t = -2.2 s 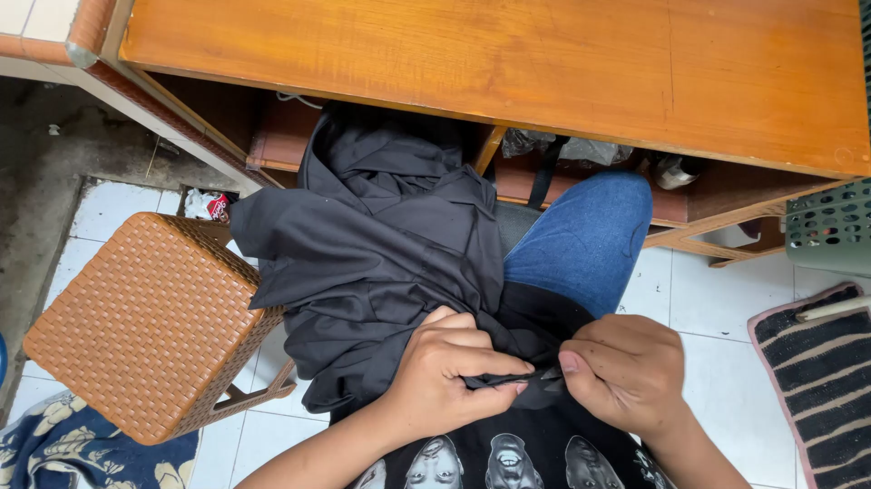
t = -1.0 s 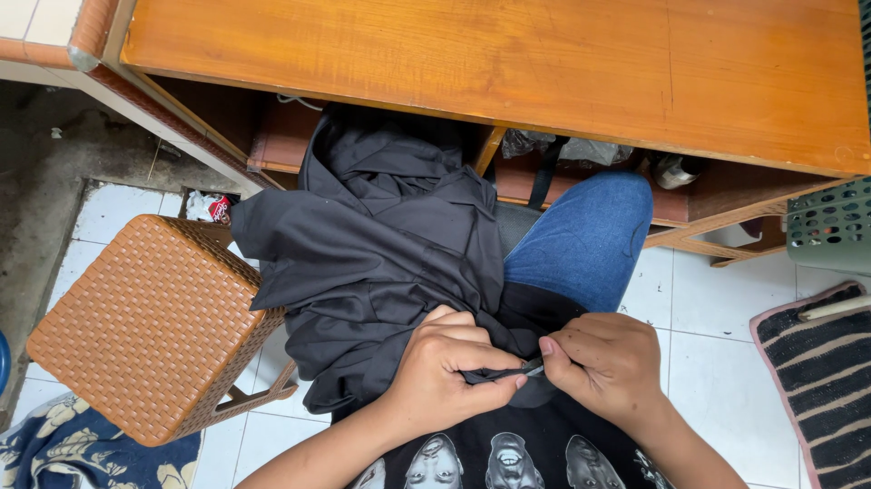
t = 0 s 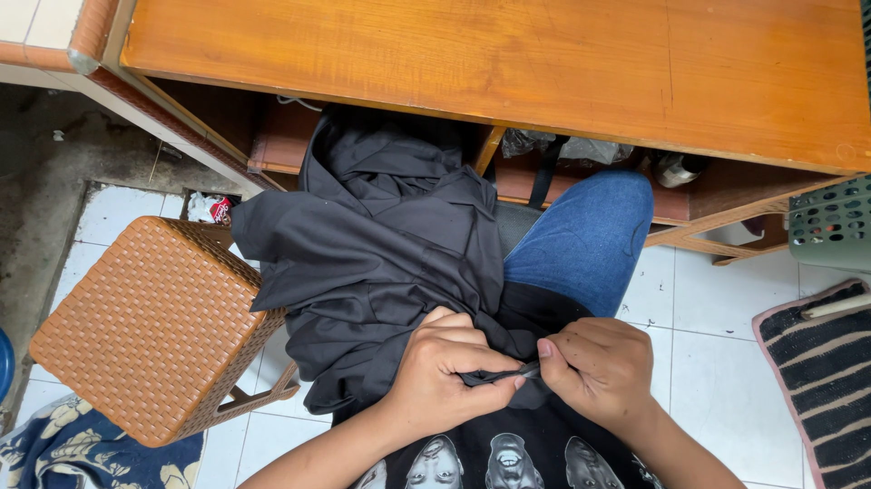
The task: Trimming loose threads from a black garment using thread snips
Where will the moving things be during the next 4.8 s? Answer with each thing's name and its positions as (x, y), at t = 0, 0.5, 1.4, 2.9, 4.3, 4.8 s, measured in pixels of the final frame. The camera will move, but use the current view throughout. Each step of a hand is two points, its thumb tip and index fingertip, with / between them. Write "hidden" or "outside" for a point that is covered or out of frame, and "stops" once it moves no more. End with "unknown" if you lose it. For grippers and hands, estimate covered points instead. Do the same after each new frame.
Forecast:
black thread snips: (532, 369) (528, 367) (522, 367) (537, 361) (620, 356) (618, 344)
left hand: (525, 377)/(523, 370) (523, 372)/(521, 370) (519, 372)/(517, 373) (522, 372)/(518, 370) (445, 370)/(443, 346) (442, 341)/(460, 362)
right hand: (543, 336)/(549, 359) (540, 334)/(547, 358) (533, 339)/(537, 354) (553, 331)/(554, 348) (557, 341)/(576, 333) (563, 333)/(570, 326)

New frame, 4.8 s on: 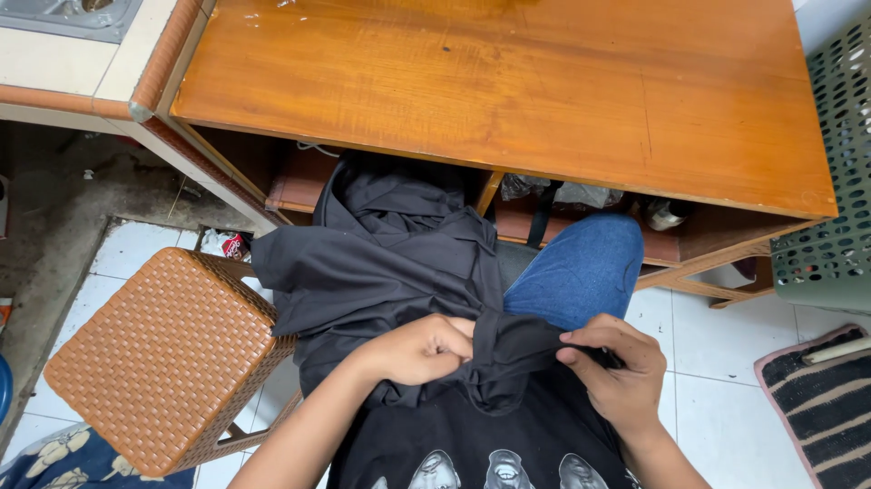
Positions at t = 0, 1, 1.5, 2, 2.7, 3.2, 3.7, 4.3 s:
black garment: (406, 292) (431, 299) (432, 296) (426, 295) (416, 297) (414, 295) (412, 289) (416, 279)
black thread snips: (607, 359) (652, 282) (642, 278) (647, 271) (570, 386) (608, 297) (610, 295) (613, 350)
left hand: (448, 358)/(464, 377) (485, 280)/(563, 290) (511, 318)/(541, 297) (506, 309)/(532, 286) (464, 311)/(513, 289) (503, 350)/(527, 297) (510, 326)/(518, 281) (447, 306)/(516, 241)
right hand: (558, 348)/(564, 342) (646, 308)/(611, 282) (596, 262)/(607, 282) (622, 277)/(612, 272) (526, 376)/(549, 369) (580, 279)/(575, 321) (584, 280)/(592, 314) (549, 359)/(595, 346)

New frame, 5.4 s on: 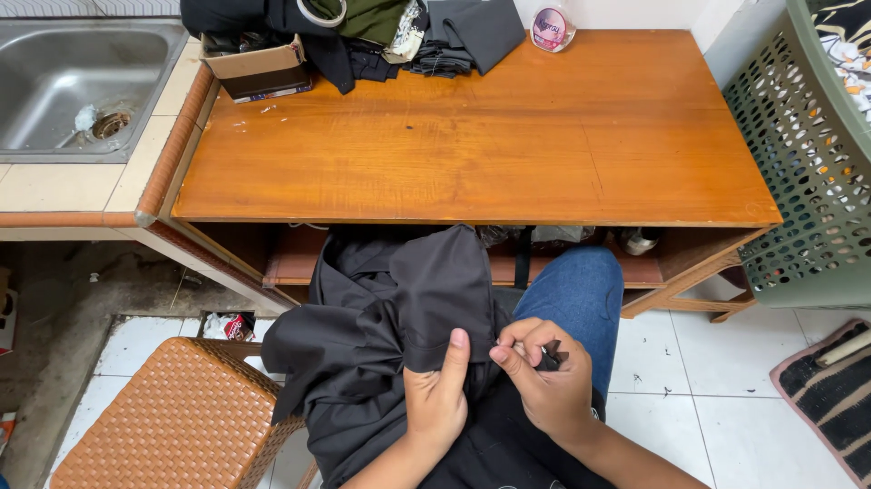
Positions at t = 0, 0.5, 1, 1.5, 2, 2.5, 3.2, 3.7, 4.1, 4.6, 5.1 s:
black garment: (395, 333) (396, 334) (378, 264) (400, 276) (400, 292) (411, 293) (403, 294) stops
black thread snips: (550, 357) (517, 346) (533, 141) (549, 257) (579, 324) (584, 341) (520, 329) stops
left hand: (461, 336)/(449, 298) (433, 340)/(431, 299) (512, 323)/(428, 231) (392, 261)/(436, 229) (377, 317)/(398, 249) (402, 324)/(404, 259) (456, 302)/(419, 248) (461, 310)/(433, 265) (469, 316)/(465, 289) (467, 312)/(463, 291) (474, 310)/(447, 270)
right hand: (496, 346)/(536, 366) (483, 357)/(500, 343) (479, 147)/(512, 163) (506, 258)/(530, 269) (542, 316)/(576, 349) (519, 319)/(575, 351) (504, 339)/(511, 304) (494, 322)/(502, 303) stops

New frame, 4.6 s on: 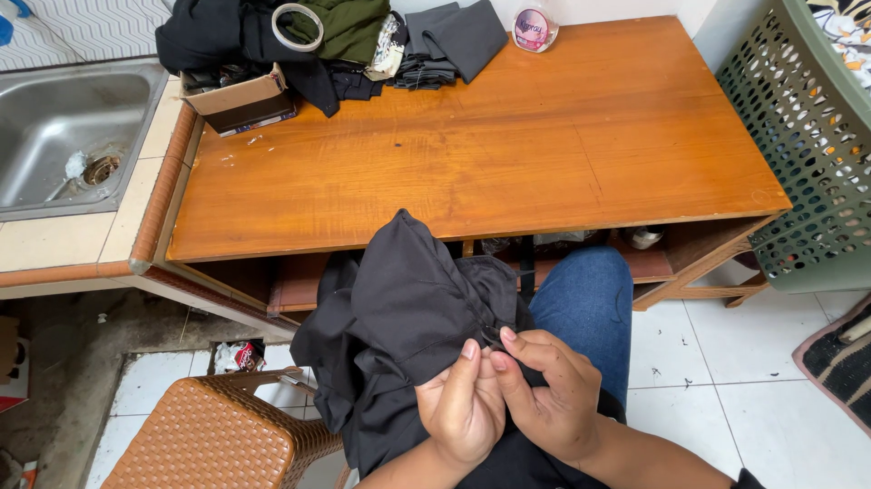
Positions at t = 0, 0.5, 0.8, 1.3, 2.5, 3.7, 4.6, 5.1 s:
left hand: (472, 346)/(466, 324) (478, 346)/(447, 306) (476, 347)/(447, 310) (481, 348)/(455, 311) (475, 345)/(447, 309) stops

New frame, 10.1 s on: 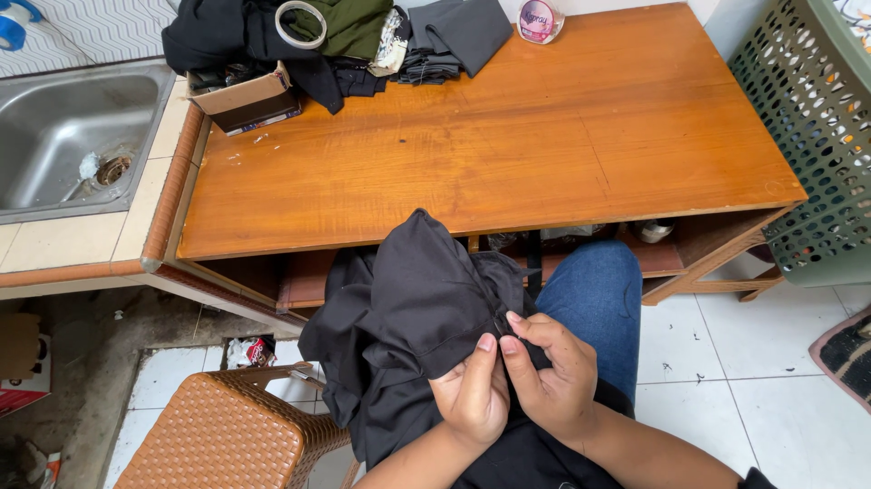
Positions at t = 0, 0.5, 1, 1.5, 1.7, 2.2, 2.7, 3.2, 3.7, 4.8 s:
black thread snips: (527, 346) (529, 346) (524, 351) (536, 347) (546, 332) (581, 319) (717, 286) (579, 355) (577, 338) (587, 346)
left hand: (489, 341)/(452, 297) (489, 341)/(452, 299) (482, 342)/(457, 302) (482, 338)/(452, 296) (480, 336)/(446, 292) (499, 333)/(474, 282) (498, 336)/(476, 283) (496, 324)/(450, 275) (496, 331)/(469, 284) (439, 386)/(449, 290)
right hand: (509, 340)/(512, 325) (513, 339)/(515, 343) (509, 348)/(513, 328) (521, 344)/(522, 323) (535, 341)/(543, 293) (548, 297)/(544, 308) (701, 256)/(700, 266) (523, 340)/(533, 327) (548, 314)/(543, 315) (595, 356)/(576, 314)

